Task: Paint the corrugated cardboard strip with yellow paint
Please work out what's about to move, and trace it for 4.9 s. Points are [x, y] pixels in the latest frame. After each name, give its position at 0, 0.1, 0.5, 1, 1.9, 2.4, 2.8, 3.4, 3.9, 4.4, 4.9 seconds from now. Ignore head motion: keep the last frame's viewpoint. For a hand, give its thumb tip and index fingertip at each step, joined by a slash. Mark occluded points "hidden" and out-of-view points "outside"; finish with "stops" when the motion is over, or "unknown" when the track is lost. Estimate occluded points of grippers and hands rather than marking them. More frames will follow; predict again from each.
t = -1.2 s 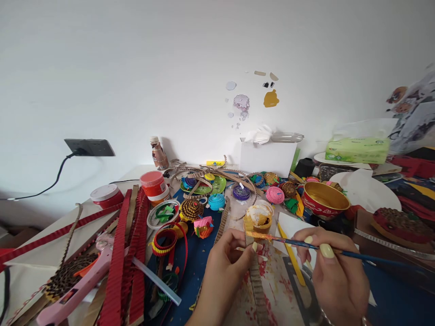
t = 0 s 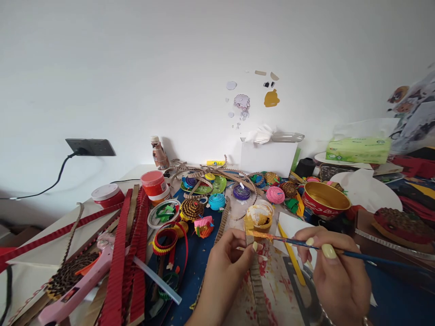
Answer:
blue-handled paintbrush: [328, 249] [327, 250] [326, 250] [329, 250] [337, 244] [338, 242] [327, 245] [337, 243] [327, 245] [330, 247] [327, 251]
right hand: [321, 248]/[310, 248] [320, 248]/[309, 250] [322, 248]/[311, 249] [324, 245]/[313, 246] [330, 243]/[319, 241] [330, 240]/[319, 238] [318, 243]/[305, 237] [328, 240]/[318, 237] [320, 243]/[308, 237] [321, 246]/[309, 239] [318, 248]/[307, 243]

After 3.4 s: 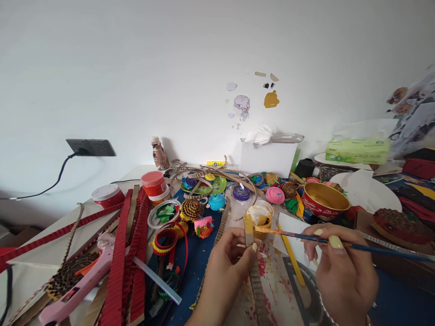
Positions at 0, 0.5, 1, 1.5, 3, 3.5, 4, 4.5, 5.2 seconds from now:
blue-handled paintbrush: [337, 243] [327, 244] [330, 247] [327, 250] [322, 247] [321, 246] stops
right hand: [328, 239]/[318, 237] [320, 243]/[308, 237] [320, 245]/[309, 239] [318, 248]/[307, 243] [313, 247]/[301, 239] [312, 246]/[300, 237] stops

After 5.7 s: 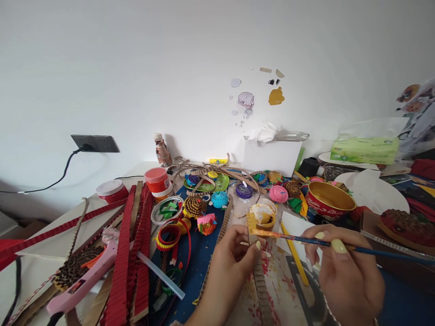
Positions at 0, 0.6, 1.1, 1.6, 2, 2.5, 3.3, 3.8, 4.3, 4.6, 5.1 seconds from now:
blue-handled paintbrush: [338, 245] [337, 247] [336, 245] [335, 239] [333, 238] [330, 238] [322, 231] [327, 236] [320, 232] [337, 240] [336, 240]
right hand: [333, 242]/[320, 240] [330, 243]/[319, 241] [328, 243]/[318, 239] [327, 236]/[316, 233] [326, 235]/[314, 233] [325, 236]/[313, 233] [322, 228]/[311, 228] [323, 232]/[311, 231] [321, 231]/[308, 230] [331, 237]/[321, 234] [327, 237]/[318, 235]

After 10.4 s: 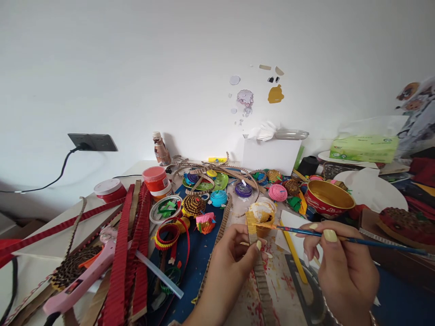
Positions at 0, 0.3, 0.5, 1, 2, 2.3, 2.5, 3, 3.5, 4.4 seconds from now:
right hand: [326, 236]/[314, 231] [325, 235]/[314, 229] [325, 234]/[314, 229] [333, 229]/[323, 228] [323, 231]/[311, 229] [324, 230]/[311, 228] [324, 232]/[311, 229] [322, 230]/[310, 229] [324, 229]/[313, 226] [327, 235]/[314, 230]

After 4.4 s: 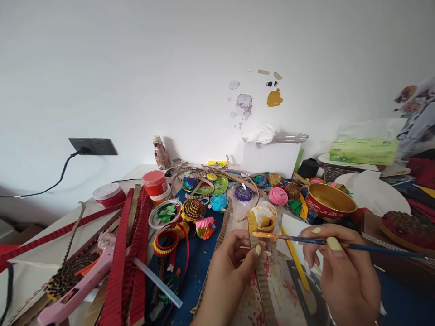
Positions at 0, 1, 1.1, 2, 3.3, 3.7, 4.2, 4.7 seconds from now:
blue-handled paintbrush: [336, 244] [343, 252] [342, 253] [336, 248] [346, 240] [329, 233] [321, 231] [320, 233]
right hand: [331, 242]/[317, 237] [336, 248]/[322, 242] [335, 249]/[320, 241] [331, 247]/[316, 239] [338, 235]/[327, 234] [335, 225]/[323, 230] [324, 222]/[316, 229] [322, 226]/[313, 233]

